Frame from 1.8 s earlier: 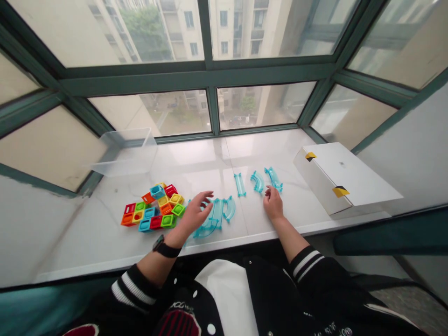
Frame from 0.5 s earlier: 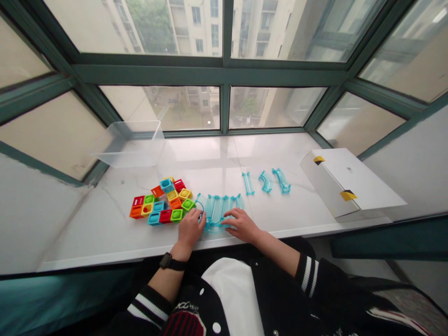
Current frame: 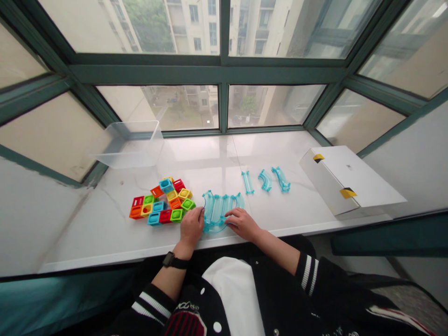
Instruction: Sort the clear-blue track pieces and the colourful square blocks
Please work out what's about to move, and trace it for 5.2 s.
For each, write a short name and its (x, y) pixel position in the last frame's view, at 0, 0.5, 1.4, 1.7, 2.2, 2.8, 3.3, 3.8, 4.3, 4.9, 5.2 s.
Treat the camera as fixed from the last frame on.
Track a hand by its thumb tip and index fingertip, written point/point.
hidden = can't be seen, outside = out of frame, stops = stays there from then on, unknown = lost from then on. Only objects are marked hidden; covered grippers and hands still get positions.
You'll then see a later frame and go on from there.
clear-blue curved track piece: (209, 203) (206, 197) (223, 199) (236, 192) (263, 177) (265, 179) stops
left hand: (203, 211)/(205, 210) (202, 208)/(205, 207) (220, 208)/(221, 211) (235, 201)/(234, 205) (259, 194)/(261, 185) (266, 192)/(266, 179) (265, 194)/(265, 181) (266, 194)/(264, 181) (259, 191)/(258, 179) (194, 220)/(192, 211) (204, 231)/(203, 217)
right hand: (227, 224)/(225, 225) (229, 224)/(224, 223) (231, 221)/(228, 209) (240, 210)/(237, 202) (268, 191)/(265, 189) (273, 185)/(270, 184) (272, 186)/(269, 185) (272, 186)/(268, 184) (273, 189)/(272, 182) (246, 212)/(242, 204) (238, 213)/(234, 206)

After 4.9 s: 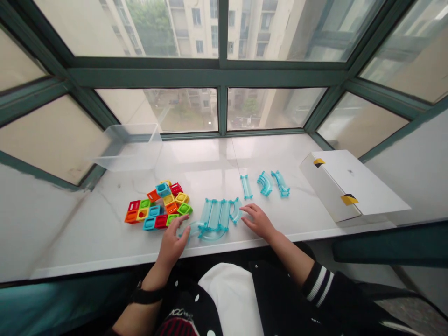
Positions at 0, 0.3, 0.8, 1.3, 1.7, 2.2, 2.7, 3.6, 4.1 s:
clear-blue curved track piece: (212, 234) (212, 234) (212, 234) (214, 238) (214, 242) (209, 238) (205, 215) (209, 202) (210, 201)
left hand: (190, 226)/(189, 216) (201, 237)/(200, 222) (206, 241)/(208, 222) (209, 240)/(213, 232) (207, 237)/(211, 236) (202, 234)/(206, 233) (201, 216)/(203, 215) (214, 206)/(214, 197) (209, 213)/(211, 202)
right hand: (244, 217)/(240, 210) (236, 219)/(232, 211) (233, 217)/(229, 210) (229, 226)/(224, 221) (228, 228)/(223, 225) (228, 226)/(223, 225) (228, 226)/(223, 225) (228, 226)/(222, 223) (230, 222)/(224, 219)

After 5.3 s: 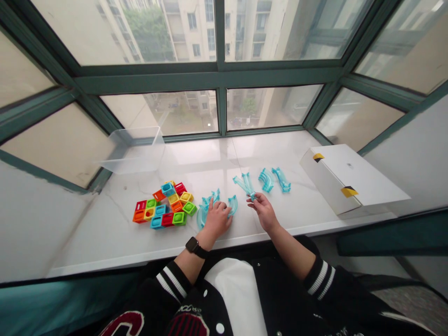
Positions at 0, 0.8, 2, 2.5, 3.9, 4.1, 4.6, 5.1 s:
left hand: (231, 216)/(232, 211) (249, 207)/(248, 194) stops
right hand: (253, 200)/(252, 196) (258, 198)/(252, 192) (255, 192)/(249, 186) (255, 193)/(249, 187) (255, 200)/(254, 191) stops

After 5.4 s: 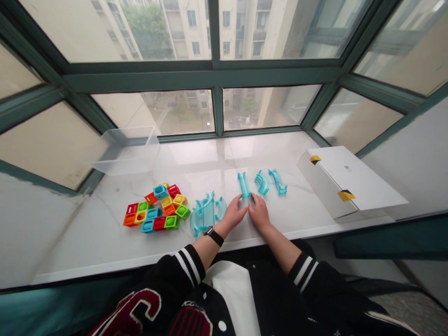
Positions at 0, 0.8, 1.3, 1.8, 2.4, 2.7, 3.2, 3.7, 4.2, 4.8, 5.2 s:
clear-blue curved track piece: (206, 202) (206, 202) (205, 202) (210, 201) (209, 196) (211, 197) (219, 203) (224, 206) (225, 205) (231, 198) (245, 189)
left hand: (246, 207)/(243, 194) (222, 209)/(223, 198) (202, 211)/(202, 205) (203, 208)/(204, 208) (202, 207)/(202, 204) (203, 208)/(203, 201) (209, 214)/(208, 214) (218, 220)/(215, 220) (226, 223)/(222, 215) (231, 223)/(233, 211) (245, 214)/(248, 200)
right hand: (251, 204)/(250, 194) (251, 204)/(250, 193) (255, 210)/(252, 206) (252, 217)/(246, 212) (251, 216)/(245, 212) (250, 215)/(245, 212) (249, 214)/(244, 211) (229, 226)/(223, 220) (229, 223)/(228, 212) (241, 215)/(237, 214) (254, 205)/(250, 202)

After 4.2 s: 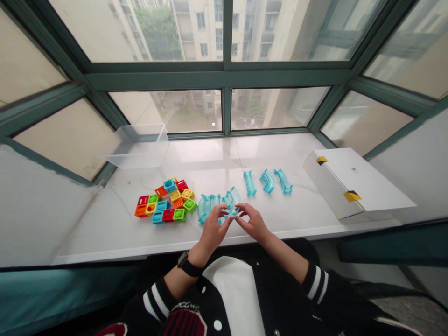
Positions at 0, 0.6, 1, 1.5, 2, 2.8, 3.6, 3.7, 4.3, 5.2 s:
clear-blue curved track piece: (232, 200) (238, 194) (252, 186) (271, 176) (268, 178) stops
left hand: (232, 217)/(229, 209) (237, 218)/(239, 205) (250, 209)/(254, 196) (269, 190)/(270, 181) (270, 191)/(269, 181) (269, 192)/(267, 180) (269, 193)/(267, 181) (269, 193)/(267, 181) (269, 193)/(267, 181) (204, 220)/(204, 211)
right hand: (235, 217)/(235, 207) (247, 210)/(243, 209) (260, 201)/(256, 198) (276, 187)/(272, 184) (274, 186)/(271, 184) (274, 187)/(270, 183) (274, 188)/(273, 181) (274, 188)/(273, 180) (274, 188)/(275, 180) (239, 215)/(235, 208)

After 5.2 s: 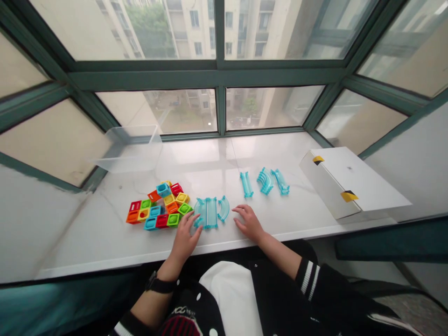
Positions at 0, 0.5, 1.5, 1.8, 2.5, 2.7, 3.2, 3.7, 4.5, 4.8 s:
clear-blue curved track piece: (199, 212) (205, 212) stops
clear-blue straight track piece: (212, 213) (212, 213) (219, 213) (218, 213) (218, 213) (217, 213) (224, 207) (226, 204) (229, 202) (231, 204)
clear-blue curved track piece: (224, 209) (227, 208) (228, 206) (227, 206) (227, 207) (226, 206) (224, 220) (221, 216) stops
left hand: (200, 225)/(199, 215) (209, 229)/(213, 219) (213, 230)/(214, 221) (212, 229)/(215, 224) (215, 230)/(210, 231) (213, 228)/(209, 231) (211, 227)/(209, 230) (212, 228)/(209, 228) (214, 230)/(210, 218) (215, 229)/(214, 219)
right hand: (236, 218)/(232, 211) (228, 225)/(224, 217) (225, 227)/(223, 226) (226, 226)/(223, 223) (224, 227)/(221, 222) (225, 225)/(222, 220) (234, 218)/(230, 213) (237, 215)/(233, 211) (239, 217)/(235, 211) (239, 220)/(235, 213)

